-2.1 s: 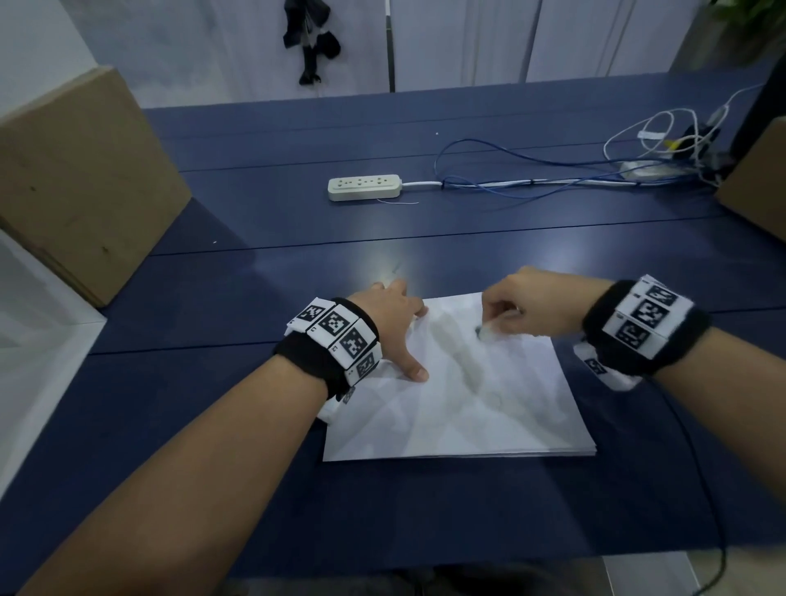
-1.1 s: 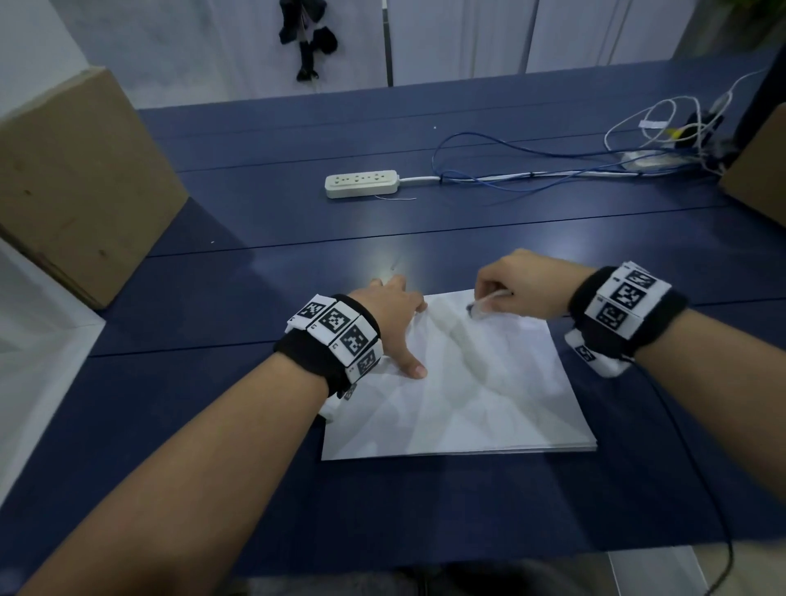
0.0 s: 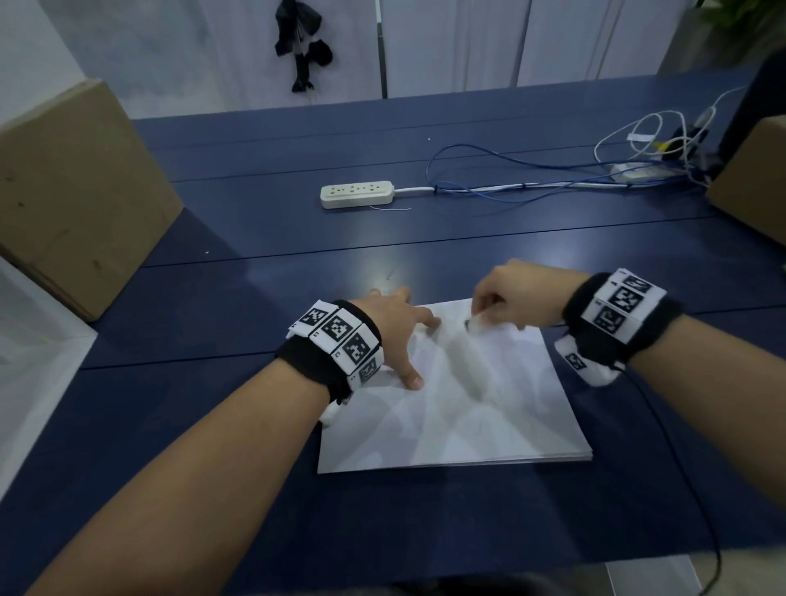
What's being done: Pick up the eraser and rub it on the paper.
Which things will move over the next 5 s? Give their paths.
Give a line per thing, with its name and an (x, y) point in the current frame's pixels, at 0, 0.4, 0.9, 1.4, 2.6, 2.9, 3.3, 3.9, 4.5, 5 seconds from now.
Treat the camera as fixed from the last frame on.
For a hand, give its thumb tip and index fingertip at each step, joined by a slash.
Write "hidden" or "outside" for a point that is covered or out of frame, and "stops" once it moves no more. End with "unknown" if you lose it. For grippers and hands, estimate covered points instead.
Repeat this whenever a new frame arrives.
small white eraser: (475, 323) (482, 332) (487, 309) (484, 324) (491, 348) (483, 306) (488, 305) (500, 367) (494, 303) (496, 330)
left hand: (421, 386)/(436, 322) (449, 378)/(435, 325) stops
right hand: (472, 328)/(485, 325) (482, 332)/(490, 330) (482, 309)/(495, 306) (486, 323)/(497, 322) (492, 343)/(498, 343) (480, 305)/(489, 302) (489, 306)/(501, 304) (506, 360)/(508, 359) (491, 304)/(507, 301) (497, 330)/(511, 326)

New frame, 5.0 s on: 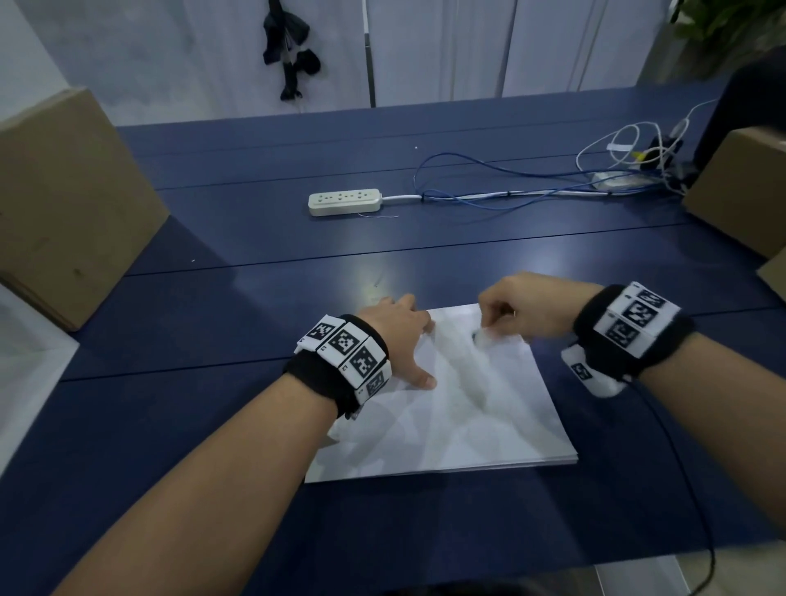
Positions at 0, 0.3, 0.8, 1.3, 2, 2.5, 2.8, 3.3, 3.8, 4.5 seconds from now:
small white eraser: (483, 335) (487, 316) (485, 341) (497, 382) (492, 371) (488, 339) (492, 361) (494, 333) (495, 361) (487, 324)
right hand: (483, 336)/(497, 332) (482, 315)/(497, 312) (490, 339)/(500, 337) (504, 375)/(503, 375) (500, 361)/(503, 361) (491, 341)/(498, 339) (495, 356)/(502, 353) (492, 332)/(503, 328) (498, 353)/(504, 350) (487, 327)/(500, 322)

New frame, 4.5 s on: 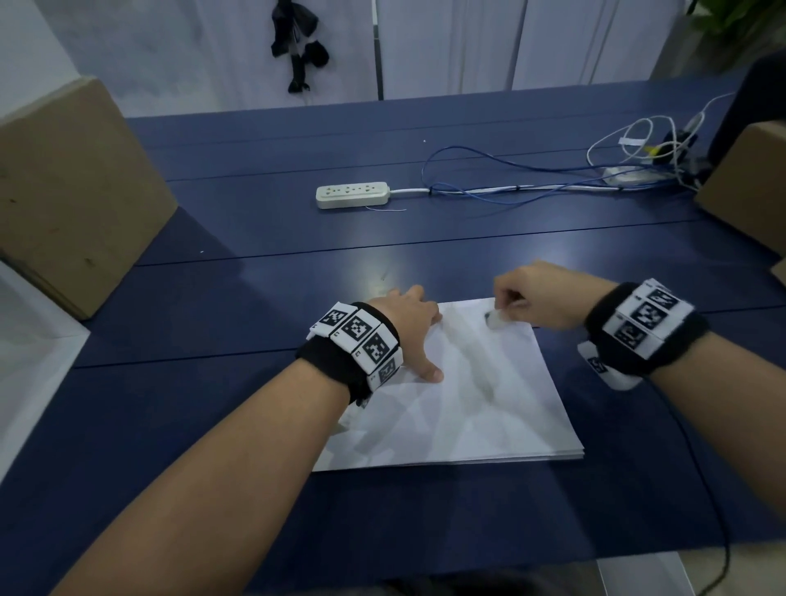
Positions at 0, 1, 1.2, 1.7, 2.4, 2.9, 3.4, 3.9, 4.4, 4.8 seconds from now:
small white eraser: (495, 318) (497, 345) (499, 353) (500, 360) (507, 365) (483, 390) (460, 442) (448, 394) (456, 375) (454, 382)
left hand: (438, 379)/(430, 321) (439, 380)/(429, 322) (438, 379)/(428, 322) (437, 380)/(429, 323) (443, 377)/(432, 320) (417, 436)/(424, 354) (421, 442)/(419, 358) stops
right hand: (495, 321)/(508, 317) (496, 347)/(508, 340) (501, 349)/(512, 342) (506, 356)/(514, 353) (513, 361)/(516, 358) (490, 389)/(483, 387) (461, 439)/(454, 437) (457, 390)/(453, 391) (463, 373)/(460, 373) (461, 381)/(458, 381)

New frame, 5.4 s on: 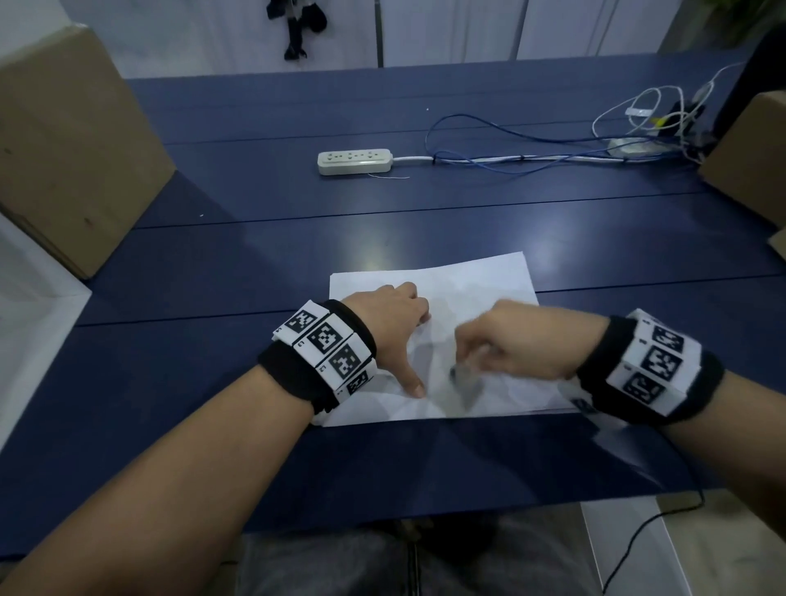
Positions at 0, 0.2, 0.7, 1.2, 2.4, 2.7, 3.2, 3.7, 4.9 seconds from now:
small white eraser: (463, 371) (464, 363) (467, 397) (466, 345) (472, 335) (473, 362) (479, 336) (482, 389) (486, 381)
left hand: (422, 397)/(420, 322) (422, 397)/(418, 322) (423, 399)/(419, 322) (422, 398)/(419, 322) (423, 397)/(420, 323) (436, 394)/(417, 325) stops
right hand: (468, 366)/(463, 368) (473, 357)/(468, 359) (472, 393)/(471, 394) (471, 345)/(467, 344) (479, 337)/(473, 336) (478, 362)/(473, 361) (487, 333)/(481, 333) (488, 374)/(483, 376) (491, 370)/(488, 370)

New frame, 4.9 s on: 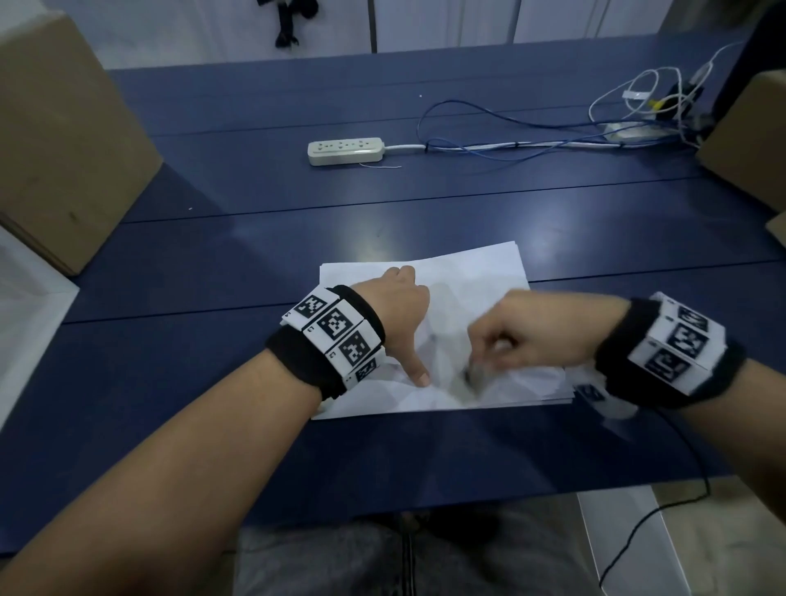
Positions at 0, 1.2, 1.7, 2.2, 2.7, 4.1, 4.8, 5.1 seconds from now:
small white eraser: (478, 374) (466, 378) (479, 369) (476, 310) (479, 311) (488, 351) (493, 393) (485, 337)
left hand: (428, 384)/(406, 322) (444, 385)/(423, 317) stops
right hand: (483, 363)/(480, 362) (473, 364)/(477, 361) (487, 360)/(479, 363) (479, 312)/(478, 311) (484, 309)/(483, 309) (493, 345)/(489, 346) (500, 382)/(496, 384) (493, 334)/(488, 336)

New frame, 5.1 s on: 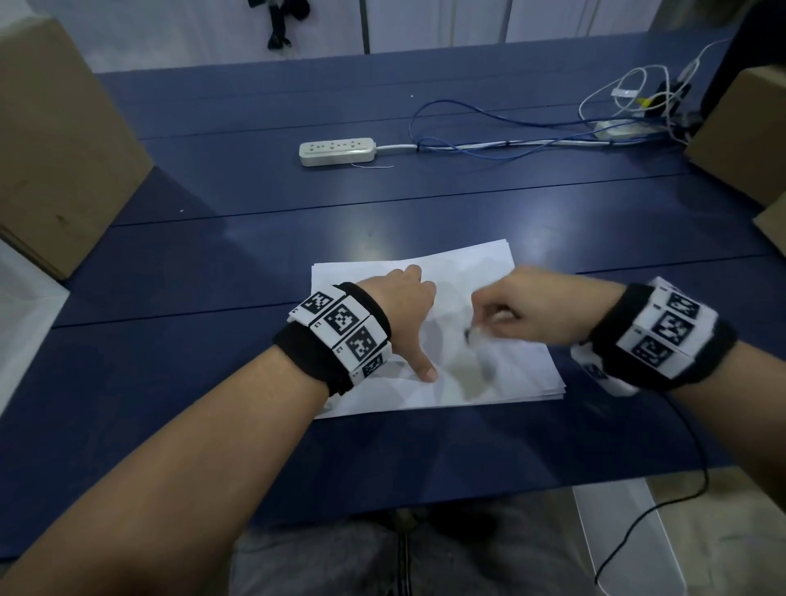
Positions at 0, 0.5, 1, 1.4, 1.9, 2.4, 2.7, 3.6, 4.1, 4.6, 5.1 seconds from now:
small white eraser: (476, 334) (487, 385) (485, 336) (483, 334) (486, 309) (493, 369) (488, 312) (499, 374) (501, 375) (498, 313) (500, 317)
left hand: (435, 382)/(417, 313) (436, 382)/(419, 313) (453, 386)/(420, 321) (453, 386)/(422, 319) (453, 385)/(420, 320) (452, 388)/(442, 316) (453, 386)/(442, 315) (459, 387)/(439, 320) stops
right hand: (484, 331)/(479, 333) (495, 378)/(488, 380) (491, 336)/(487, 336) (492, 334)/(487, 335) (491, 309)/(490, 309) (502, 356)/(497, 358) (494, 312)/(489, 313) (509, 360)/(505, 361) (509, 364)/(501, 367) (503, 314)/(499, 315) (508, 315)/(506, 319)

